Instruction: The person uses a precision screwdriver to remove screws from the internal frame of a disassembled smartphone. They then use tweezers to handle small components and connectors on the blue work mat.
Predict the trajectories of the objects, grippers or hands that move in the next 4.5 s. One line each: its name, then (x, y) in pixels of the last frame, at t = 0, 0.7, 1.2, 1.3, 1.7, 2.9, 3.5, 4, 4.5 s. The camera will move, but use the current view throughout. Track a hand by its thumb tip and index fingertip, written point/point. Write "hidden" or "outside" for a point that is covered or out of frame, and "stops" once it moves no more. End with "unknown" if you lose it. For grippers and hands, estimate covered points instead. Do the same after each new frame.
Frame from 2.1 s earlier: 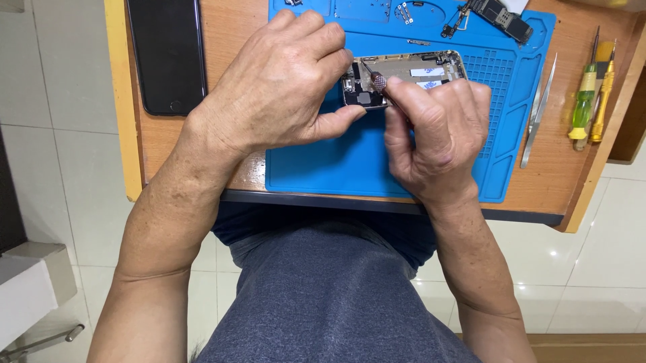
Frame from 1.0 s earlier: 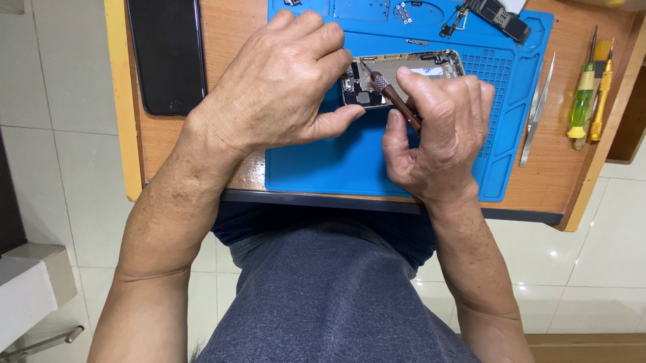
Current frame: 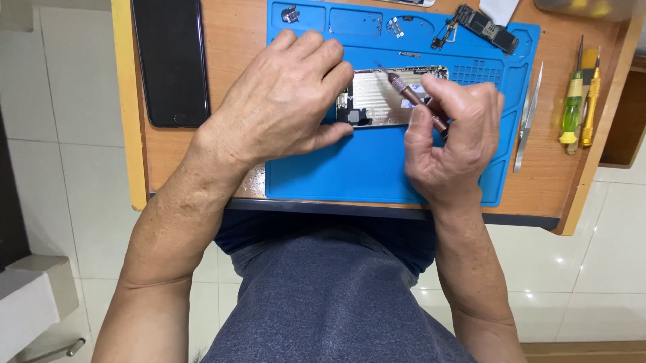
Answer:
copper precision screwdriver: (414, 100) (427, 78) (424, 76) (424, 76) (473, 94) (457, 115) stops
metal tweezers: (527, 119) (527, 119) (527, 119) (527, 119) (527, 119) (525, 117) (542, 123) (464, 161) (426, 67)
left hand: (351, 129)/(332, 82) (362, 28)/(356, 37) (365, 29)/(394, 24) (369, 34)/(396, 26) (360, 31)/(396, 22) (401, 258)/(400, 248) (404, 261)/(400, 250) (409, 259)/(405, 250) (408, 252)/(400, 249)
right hand: (419, 108)/(429, 82) (427, 83)/(425, 73) (423, 83)/(422, 73) (424, 85)/(422, 75) (472, 108)/(470, 94) (510, 139)/(529, 143) (549, 146)/(562, 149) (452, 159)/(457, 149) (397, 70)/(400, 69)

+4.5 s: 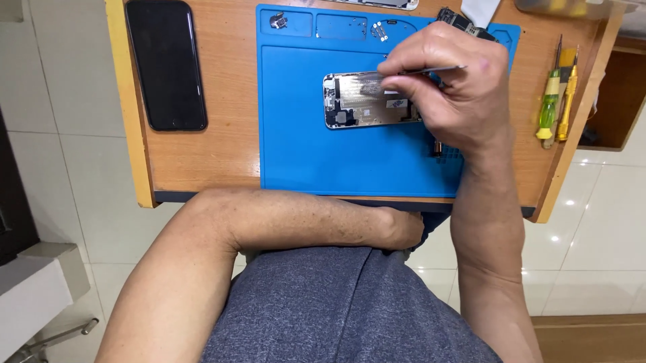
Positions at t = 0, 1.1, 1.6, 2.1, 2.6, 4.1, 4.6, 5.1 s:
metal tweezers: (409, 74) (400, 79) (462, 41) (458, 34) (459, 37) (475, 30) (531, 121) (528, 133)
left hand: (401, 236)/(394, 233) (401, 239)/(394, 238) (404, 242)/(396, 240) (400, 246)/(395, 240) (406, 254)/(404, 246) (408, 249)/(404, 246) (392, 240)/(385, 236) (392, 234)/(384, 232)
right hand: (383, 74)/(386, 74) (378, 76)/(381, 75) (438, 33)/(440, 34) (439, 24)/(441, 20) (438, 27)/(440, 23) (457, 22)/(463, 17) (532, 122)/(532, 103) (526, 133)/(527, 117)

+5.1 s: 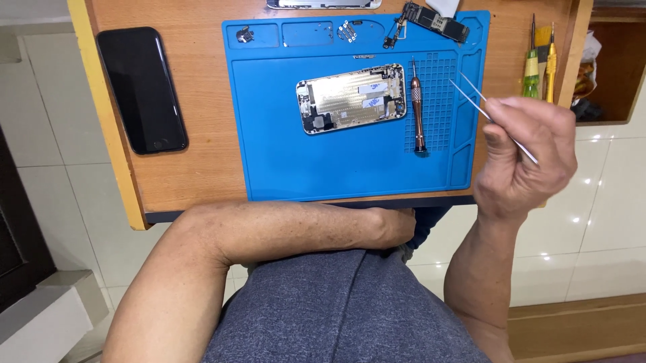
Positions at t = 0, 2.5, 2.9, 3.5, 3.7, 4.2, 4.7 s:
copper precision screwdriver: (417, 109) (443, 96) (448, 104) (460, 122) (460, 124) (477, 73) (453, 86)
metal tweezers: (496, 120) (489, 98) stops
right hand: (492, 121)/(493, 104) (446, 117)/(461, 120) (457, 120)/(468, 119) (467, 135)/(483, 129) (471, 129)/(486, 118) (490, 70)/(497, 64) (461, 74)/(464, 72)

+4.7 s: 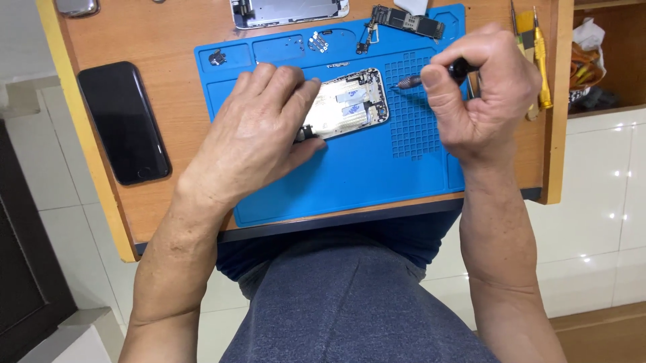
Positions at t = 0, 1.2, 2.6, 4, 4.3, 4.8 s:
copper precision screwdriver: (428, 79) (431, 73) (404, 80) (416, 96) stops
left hand: (318, 143)/(313, 82) (313, 124)/(320, 105) (315, 121)/(311, 95) (318, 121)/(317, 98) (318, 123)/(314, 103) (317, 120)/(314, 105)
right hand: (432, 65)/(439, 64) (433, 73)/(436, 66) (409, 94)/(420, 71) (419, 107)/(436, 97) stops

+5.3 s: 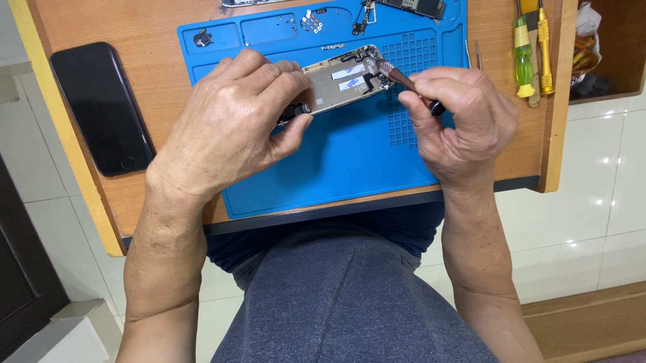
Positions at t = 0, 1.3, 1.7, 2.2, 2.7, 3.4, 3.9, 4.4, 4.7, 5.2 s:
open silver smartphone housing: (330, 86) (332, 88) (333, 88) (329, 80) (329, 79) (323, 92) (287, 124) stops
copper precision screwdriver: (404, 82) (403, 84) (406, 85) (404, 82) (400, 71) (403, 85) (370, 117) (362, 113) stops
left hand: (309, 109)/(303, 89) (307, 123)/(303, 96) (306, 126)/(301, 97) (309, 116)/(304, 90) (309, 110)/(307, 88) (259, 107)/(288, 92) (264, 161)/(256, 128) (280, 168)/(256, 129) stops
right hand: (401, 94)/(421, 84) (396, 81)/(415, 81) (398, 85)/(411, 79) (397, 79)/(409, 77) (387, 60)/(409, 70) (393, 79)/(407, 82) (361, 126)/(373, 114) (355, 126)/(366, 113) stops

